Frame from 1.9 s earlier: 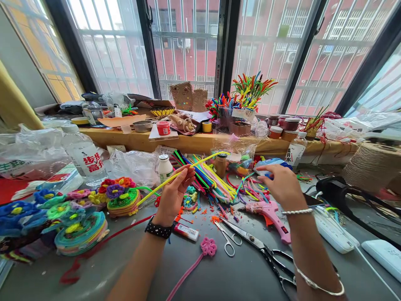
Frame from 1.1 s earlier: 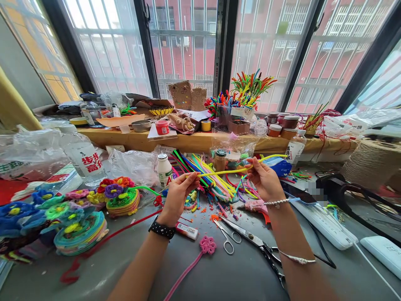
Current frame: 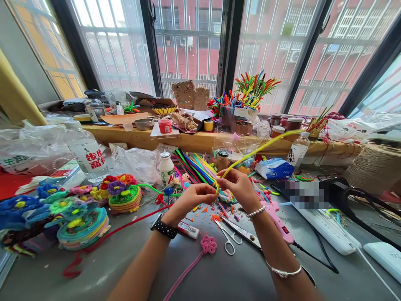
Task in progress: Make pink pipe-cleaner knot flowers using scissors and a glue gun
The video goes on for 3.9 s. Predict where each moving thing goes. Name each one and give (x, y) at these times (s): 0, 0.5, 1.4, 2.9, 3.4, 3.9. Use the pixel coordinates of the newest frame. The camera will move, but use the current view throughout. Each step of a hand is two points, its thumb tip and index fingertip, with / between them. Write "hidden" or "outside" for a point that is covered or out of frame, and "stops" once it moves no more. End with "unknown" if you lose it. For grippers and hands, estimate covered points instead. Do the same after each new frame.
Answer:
yellow pipe cleaner: (251, 154) (196, 152) (163, 157) (166, 149) (165, 154) (173, 154)
left hand: (218, 198)/(219, 197) (213, 186)/(211, 183) (201, 175)/(201, 174) (204, 178)/(204, 178) stops
right hand: (216, 180)/(217, 178) (217, 183)/(214, 184) (214, 179)/(212, 182) (213, 183)/(209, 184) (212, 181)/(208, 180) (210, 186)/(205, 183)

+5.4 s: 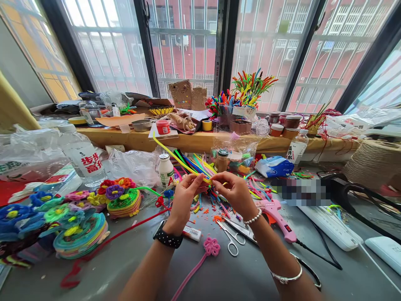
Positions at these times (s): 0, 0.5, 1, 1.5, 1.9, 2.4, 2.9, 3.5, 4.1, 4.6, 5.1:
yellow pipe cleaner: (177, 158) (147, 177) (137, 176) (156, 160) (170, 159) (168, 163) (176, 150) (190, 162) (168, 167) (170, 178) (171, 158)
left hand: (204, 176)/(205, 179) (209, 179)/(212, 188) (211, 180)/(211, 193) (211, 180)/(210, 193) (210, 183)/(208, 193) (211, 180)/(210, 185) (210, 181)/(207, 190) (212, 182)/(209, 193) (212, 182)/(212, 183) (213, 186)/(214, 177) (207, 186)/(217, 183)
right hand: (214, 182)/(210, 183) (213, 182)/(208, 183) (214, 179)/(216, 191) (213, 180)/(212, 193) (211, 183)/(212, 194) (217, 178)/(217, 189) (212, 186)/(217, 196) (214, 185)/(218, 196) (217, 180)/(216, 188) (227, 175)/(224, 179) (220, 185)/(223, 191)

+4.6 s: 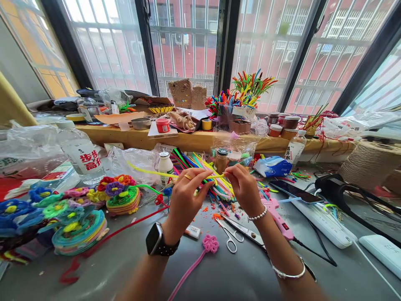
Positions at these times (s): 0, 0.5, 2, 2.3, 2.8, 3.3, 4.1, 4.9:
yellow pipe cleaner: (170, 176) (171, 156) (190, 160) (191, 159) (192, 162) (170, 140) (168, 139) (175, 151)
left hand: (213, 184)/(214, 175) (207, 184)/(217, 181) (204, 176)/(206, 181) (206, 178)/(207, 185) (204, 177)/(204, 181) (211, 180)/(210, 178) (209, 181)/(208, 179) (205, 177)/(204, 177)
right hand: (226, 174)/(224, 177) (220, 183)/(222, 189) (214, 181)/(213, 186) (213, 187)/(213, 194) (215, 183)/(211, 185) (213, 181)/(208, 183) (214, 184)/(213, 188) (211, 187)/(211, 183)

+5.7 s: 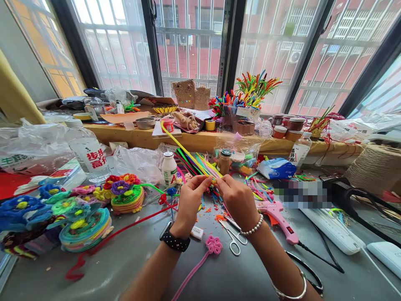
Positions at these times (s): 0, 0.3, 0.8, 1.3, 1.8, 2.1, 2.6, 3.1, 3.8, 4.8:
yellow pipe cleaner: (184, 149) (185, 150) (176, 150) (194, 151) (197, 149) (185, 146) (189, 145) (186, 156) (181, 168) (153, 193)
right hand: (219, 183)/(217, 184) (216, 184)/(217, 183) (219, 182)/(215, 183) (220, 183)/(220, 188) (218, 181)/(219, 189) (222, 175)/(220, 185) (221, 174)/(219, 190) (222, 173)/(223, 191) (218, 187)/(220, 192) (251, 252)/(243, 248)

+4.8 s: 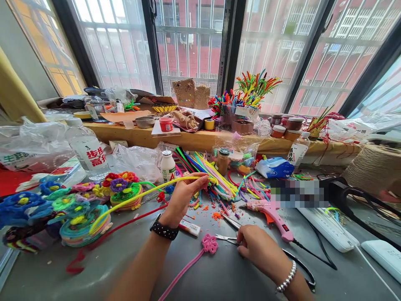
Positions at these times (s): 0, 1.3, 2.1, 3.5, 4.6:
yellow pipe cleaner: (150, 191) (159, 174) (163, 171) (164, 213) (228, 205)
small silver scissors: (231, 240) (229, 204) (231, 203) (238, 207) (225, 216)
left hand: (207, 178)/(207, 176) (221, 189)/(220, 186) (217, 187)/(214, 184) (224, 209)/(230, 212) (230, 207)/(231, 217)
right hand: (246, 249)/(238, 245) (225, 208)/(224, 209) (226, 209)/(229, 212) (233, 212)/(237, 215) (217, 224)/(220, 225)

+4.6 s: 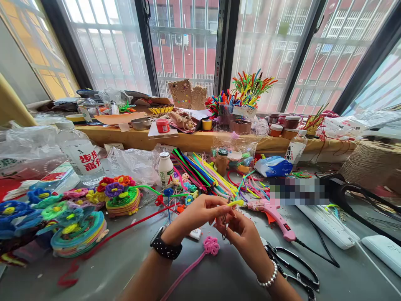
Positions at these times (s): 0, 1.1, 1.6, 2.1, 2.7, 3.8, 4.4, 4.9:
yellow pipe cleaner: (229, 206) (143, 254) (141, 254) (141, 252) (142, 259) (124, 254) (127, 249) (126, 233)
small silver scissors: (226, 217) (227, 213) (226, 217) (226, 215) (229, 215) (218, 228) (219, 230) (220, 227)
left hand: (232, 208)/(233, 218) (218, 195)/(217, 199) (222, 201)/(220, 211) (222, 201)/(223, 201) (223, 200)/(224, 211) (208, 213)/(209, 217) (211, 215)/(213, 221) (206, 213)/(208, 219)
right hand: (218, 226)/(221, 227) (223, 218)/(220, 235) (226, 221)/(224, 241) (221, 220)/(222, 239) (223, 221)/(226, 238) (213, 228)/(219, 259) (219, 224)/(218, 258) (214, 226)/(221, 254)

